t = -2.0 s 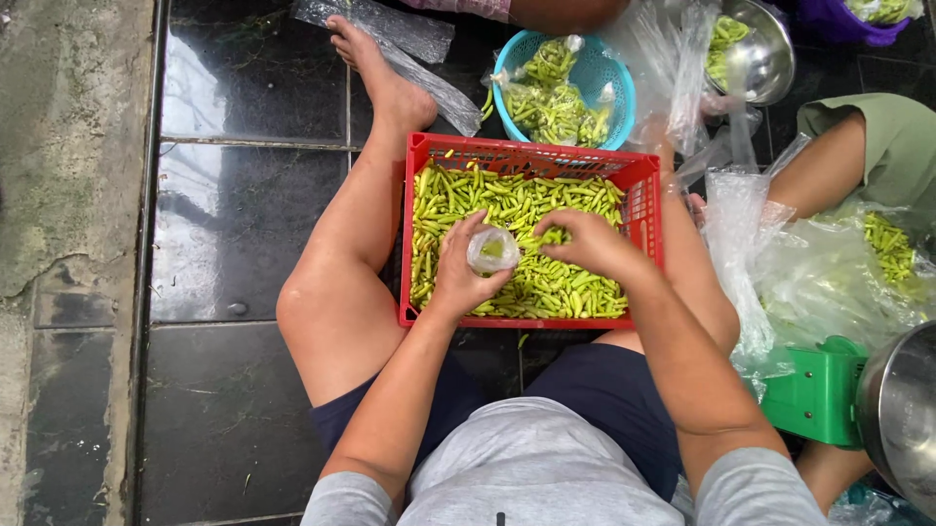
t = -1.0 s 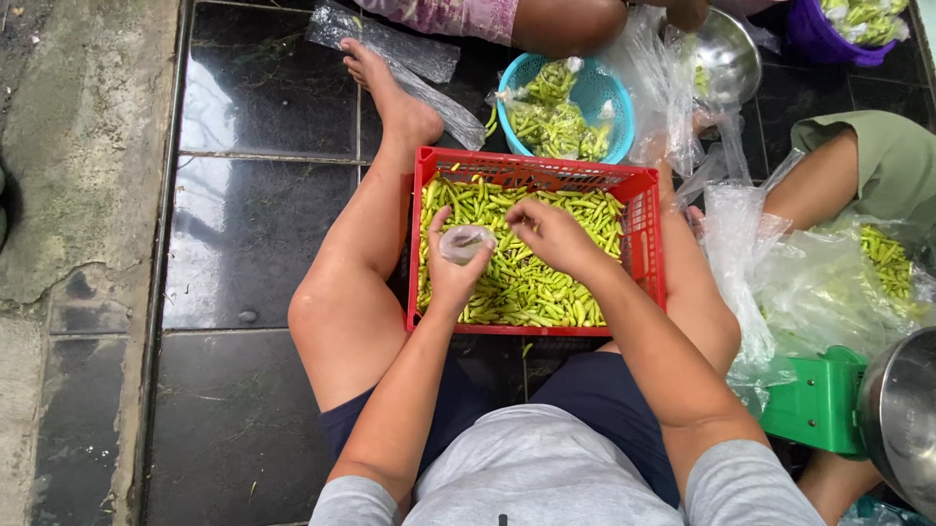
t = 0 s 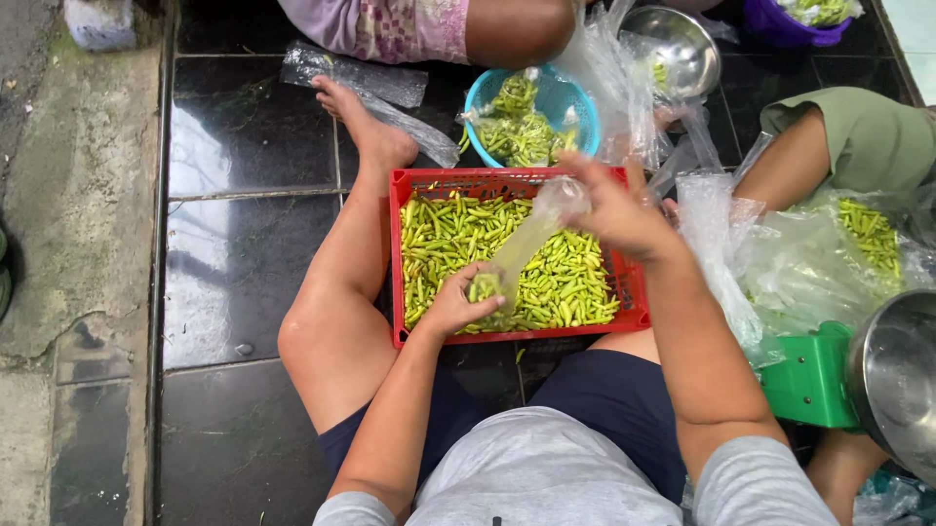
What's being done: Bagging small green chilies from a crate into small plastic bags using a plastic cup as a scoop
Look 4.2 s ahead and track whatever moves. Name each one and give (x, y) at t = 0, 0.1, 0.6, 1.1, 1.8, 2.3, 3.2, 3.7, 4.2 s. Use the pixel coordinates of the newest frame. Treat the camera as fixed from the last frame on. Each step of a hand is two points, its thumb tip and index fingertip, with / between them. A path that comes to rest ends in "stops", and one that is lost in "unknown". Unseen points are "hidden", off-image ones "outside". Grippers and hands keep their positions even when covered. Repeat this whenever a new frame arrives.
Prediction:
small clear plastic bag of chilies: (515, 254) (511, 264) (539, 260) (553, 265) (558, 343) (526, 324) (539, 366) stops
left hand: (502, 303)/(498, 272) (503, 312)/(499, 278) (517, 323)/(508, 286) (474, 289)/(523, 308) (545, 386)/(554, 321) (530, 350)/(514, 338) (542, 363)/(543, 302) (537, 352)/(546, 344) (522, 348)/(516, 305)
right hand: (557, 221)/(562, 152) (534, 249)/(525, 208) (516, 296)/(517, 243) (488, 279)/(483, 300) (533, 309)/(522, 326) (511, 317)/(509, 314) (533, 353)/(539, 297) (525, 339)/(537, 339) (531, 350)/(542, 346)

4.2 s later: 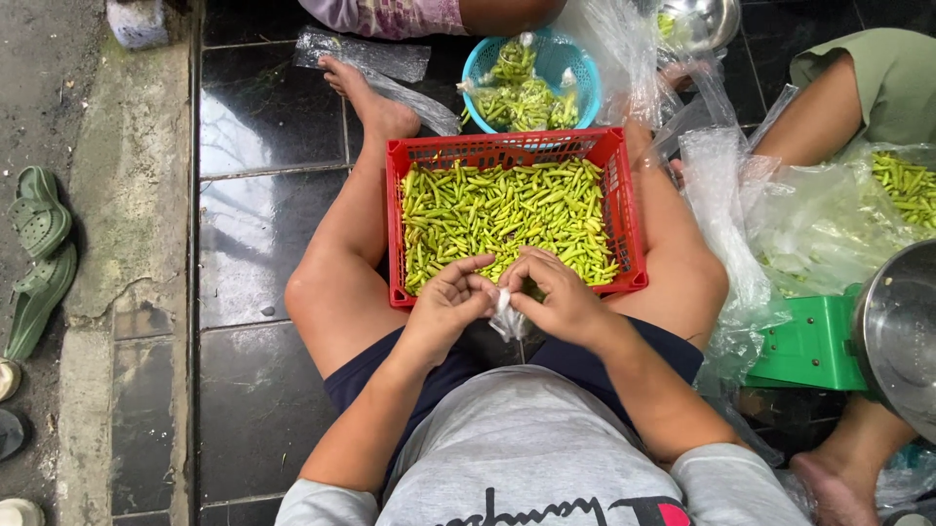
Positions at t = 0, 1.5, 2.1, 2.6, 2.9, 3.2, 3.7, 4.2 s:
small clear plastic bag: hidden (712, 169) (623, 179) (510, 239) (465, 236) (474, 235) (493, 281) (505, 267)
left hand: (496, 296)/(493, 258) (457, 300)/(455, 277) (484, 286)/(486, 266) (509, 292)/(512, 261) (492, 300)/(497, 274) (471, 301)/(477, 280) (494, 304)/(493, 302) (489, 312)/(482, 305)
right hand: (504, 298)/(513, 293) (702, 203)/(717, 196) (646, 195)/(649, 195) (563, 272)/(555, 254) (513, 289)/(505, 276) (525, 290)/(501, 273) (511, 291)/(511, 281) (511, 298)/(509, 296)

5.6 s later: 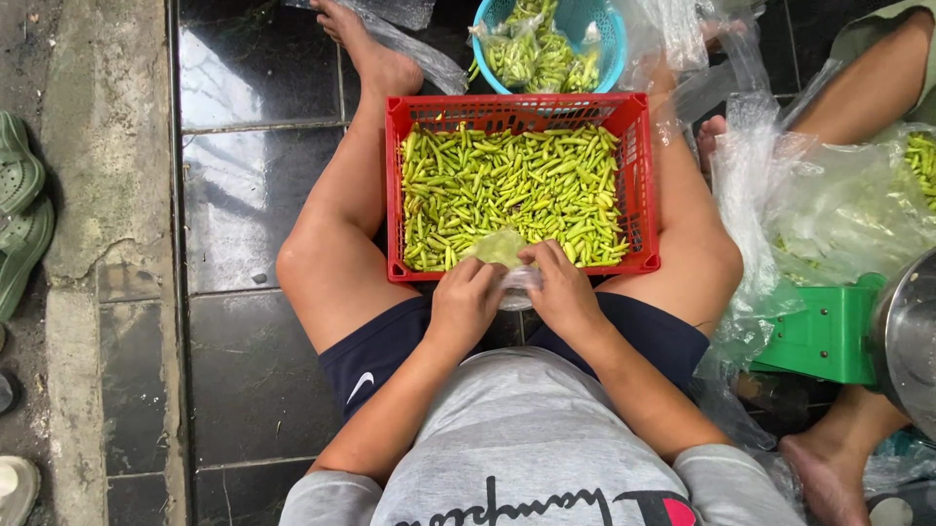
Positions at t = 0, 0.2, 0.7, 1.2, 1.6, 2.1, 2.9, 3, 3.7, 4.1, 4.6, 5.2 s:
small clear plastic bag: (506, 266) (500, 263) (500, 245) (472, 204) (470, 200) (472, 200) (478, 201) (478, 199) (473, 198) (471, 199) (462, 201) (479, 198)
handful of green chilies: hidden hidden hidden hidden hidden hidden hidden hidden (483, 193) (473, 194) (457, 196) hidden
left hand: (503, 283)/(503, 271) (497, 263)/(498, 247) (511, 268)/(515, 202) (497, 215)/(463, 170) (492, 209)/(462, 168) (497, 211)/(467, 169) (493, 218)/(458, 163) (492, 217)/(457, 164) (495, 210)/(456, 162) (492, 211)/(447, 160) (489, 207)/(445, 161) (467, 191)/(458, 179)
right hand: (536, 283)/(522, 258) (512, 274)/(513, 264) (497, 259)/(491, 247) (559, 152)/(590, 126) (547, 156)/(573, 135) (500, 212)/(507, 185) (504, 231)/(513, 209) (510, 231)/(512, 211) (490, 205)/(468, 185) (486, 208)/(464, 183) (473, 195)/(442, 188) (485, 190)/(488, 170)

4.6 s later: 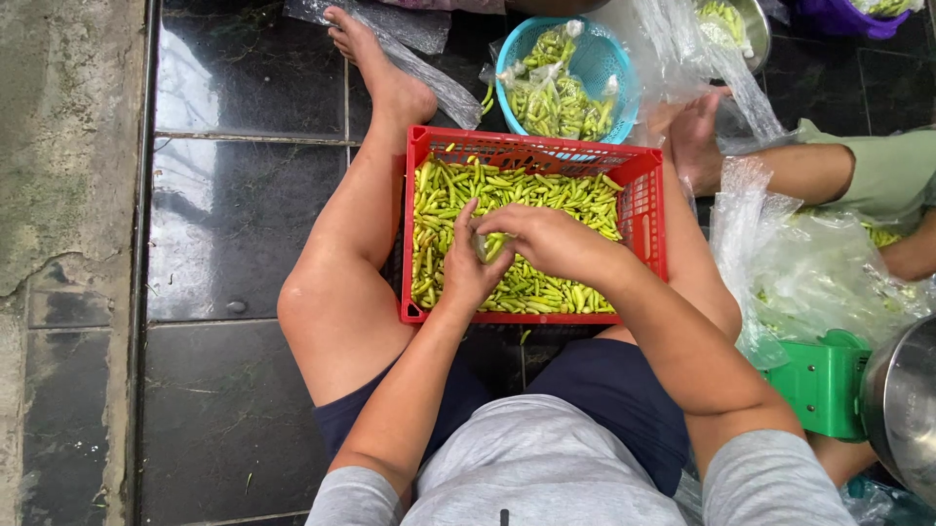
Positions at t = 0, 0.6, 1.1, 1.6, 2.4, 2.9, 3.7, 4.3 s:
small clear plastic bag: (487, 244) (498, 239) (503, 246) (497, 238) (490, 243) (473, 232) (481, 230) (479, 221)
left hand: (514, 252)/(473, 201) (488, 231)/(479, 218) (487, 233)/(484, 233) (482, 242)/(485, 233) (453, 217)/(475, 224) (429, 209)/(447, 213) stops
right hand: (511, 243)/(477, 233) (504, 231)/(507, 210) (515, 231)/(515, 205) (508, 253)/(499, 230) (501, 263)/(502, 234) (501, 236)/(507, 211) (478, 272)/(500, 251) (515, 272)/(510, 246)

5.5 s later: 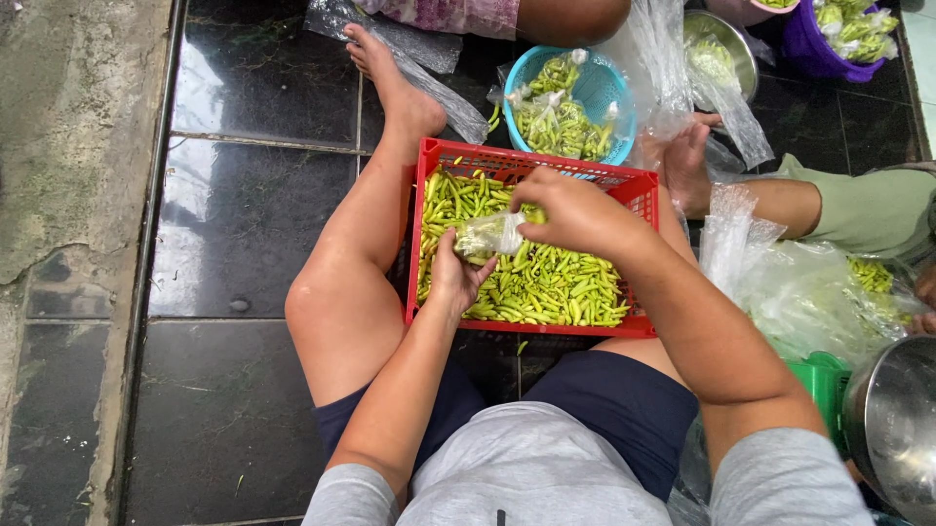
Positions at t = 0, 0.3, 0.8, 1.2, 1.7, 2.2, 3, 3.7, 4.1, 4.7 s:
small clear plastic bag: (488, 237) (491, 242) (498, 243) (508, 259) (502, 260) (504, 257) (510, 276) (501, 275) (532, 271) (539, 354)
left hand: (452, 222)/(470, 235) (459, 225)/(483, 234) (505, 240)/(475, 212) (493, 245)/(494, 243) (487, 240)/(489, 239) (489, 243)/(489, 241) (493, 260)/(489, 260) (487, 253)/(487, 252) (470, 276)/(473, 236) (537, 355)/(531, 345)
right hand: (524, 230)/(514, 212) (526, 244)/(520, 241) (515, 237)/(517, 233) (522, 247)/(522, 233) (521, 258)/(509, 213) (522, 245)/(517, 239) (545, 245)/(545, 239) (516, 279)/(512, 262) (551, 256)/(548, 238) (575, 354)/(555, 312)

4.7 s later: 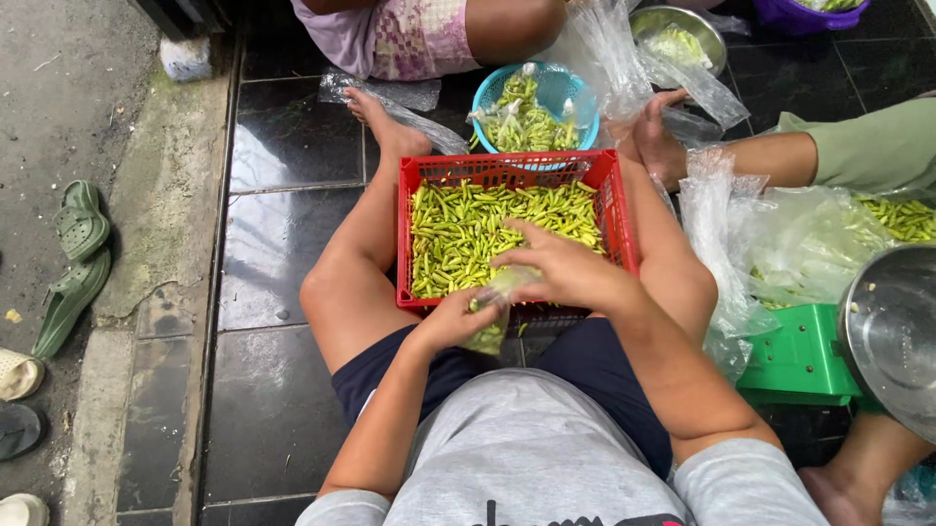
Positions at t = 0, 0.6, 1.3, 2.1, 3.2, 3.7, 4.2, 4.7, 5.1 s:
small clear plastic bag: (496, 307) (511, 314) (520, 305) (548, 272) (568, 321) (525, 304) (525, 331) (516, 335) (513, 326)
left hand: (501, 313)/(501, 309) (497, 337)/(503, 329) (497, 342)/(499, 339) (522, 333)/(519, 310) (542, 337)/(547, 322) (523, 330)/(516, 315) (503, 302)/(476, 259) (517, 324)/(508, 266) (518, 317)/(515, 298)
right hand: (515, 297)/(491, 262) (559, 259)/(542, 247) (609, 220)/(606, 209) (520, 275)/(503, 262) (547, 312)/(516, 317) (517, 308)/(514, 305) (518, 321)/(507, 319) (515, 325)/(514, 293) (519, 307)/(528, 308)

